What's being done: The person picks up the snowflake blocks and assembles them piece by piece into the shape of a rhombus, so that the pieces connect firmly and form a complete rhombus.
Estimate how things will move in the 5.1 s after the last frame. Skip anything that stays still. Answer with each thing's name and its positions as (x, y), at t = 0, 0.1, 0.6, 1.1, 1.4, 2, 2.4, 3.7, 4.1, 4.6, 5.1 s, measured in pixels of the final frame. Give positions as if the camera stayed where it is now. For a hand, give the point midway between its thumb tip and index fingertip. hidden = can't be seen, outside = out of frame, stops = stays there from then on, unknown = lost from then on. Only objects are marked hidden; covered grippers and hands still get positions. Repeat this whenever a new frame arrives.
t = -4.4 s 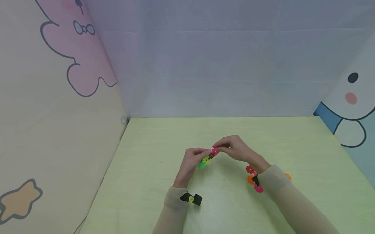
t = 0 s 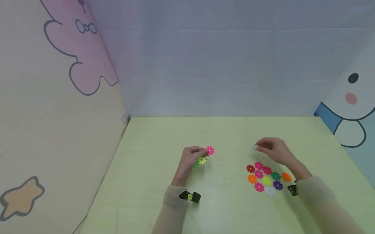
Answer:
white snowflake block: (255, 148) (251, 146) (235, 146) (225, 146) (221, 148) (218, 149) (216, 149) (215, 148) stops
right hand: (255, 148) (251, 147) (235, 146) (226, 146) (222, 148) (219, 150) (217, 150) (215, 151) stops

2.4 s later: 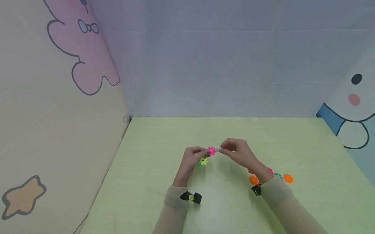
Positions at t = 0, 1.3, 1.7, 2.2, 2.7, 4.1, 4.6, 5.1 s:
chain of linked snowflake blocks: (205, 159) (205, 160) (205, 160) (205, 159) (206, 163) (209, 167) stops
right hand: (219, 151) (217, 151) (217, 151) (217, 150) (215, 150) (213, 151) (213, 151) (231, 150)

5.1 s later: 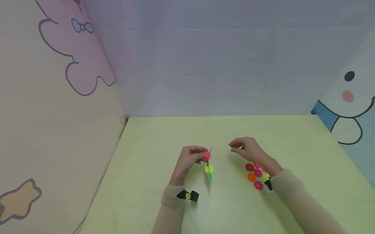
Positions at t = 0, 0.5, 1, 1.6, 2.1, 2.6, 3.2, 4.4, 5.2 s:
pink snowflake block: (257, 166) (257, 166) (257, 166) (258, 163) (248, 153) (229, 149) (219, 148) stops
right hand: (229, 149) (248, 157) (255, 163) (256, 163) (246, 152) (228, 149) (219, 146) (217, 147) (216, 149)

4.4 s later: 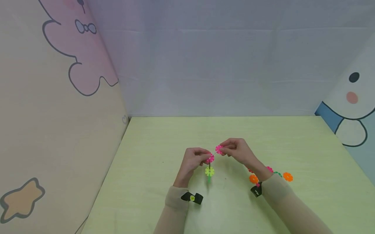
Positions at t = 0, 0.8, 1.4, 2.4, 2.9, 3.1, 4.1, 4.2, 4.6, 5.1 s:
white snowflake block: (214, 153) (214, 155) (215, 156) (215, 158) (213, 158) (212, 157) (211, 160) stops
pink snowflake block: (219, 150) (220, 151) (219, 152) (219, 154) (217, 153) (217, 152) (215, 155) (215, 155) (215, 155) (212, 153)
right hand: (218, 148) (218, 150) (218, 151) (218, 153) (217, 150) (216, 150) (213, 152) (213, 152) (214, 152) (236, 151)

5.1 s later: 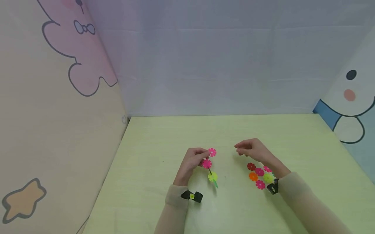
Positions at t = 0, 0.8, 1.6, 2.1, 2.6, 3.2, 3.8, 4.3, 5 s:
pink snowflake block: (212, 152) (211, 152) (213, 153) (214, 154) (216, 155) (216, 155) (216, 156) stops
red snowflake block: (251, 166) (251, 166) (249, 163) (233, 153) (223, 149) (222, 151) (220, 151) stops
right hand: (235, 149) (250, 167) (249, 162) (233, 151) (223, 149) (222, 149) (219, 151) stops

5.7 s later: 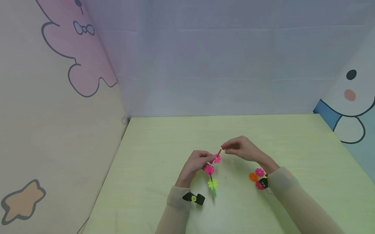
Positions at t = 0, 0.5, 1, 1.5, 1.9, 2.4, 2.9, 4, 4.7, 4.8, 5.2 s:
orange snowflake block: (288, 174) (288, 174) (288, 174) (288, 174) (288, 174) (287, 168) (268, 152) (229, 146) (224, 145) stops
right hand: (223, 151) (238, 154) (259, 157) (274, 167) (283, 174) (284, 169) (267, 152) (228, 145) (223, 145) stops

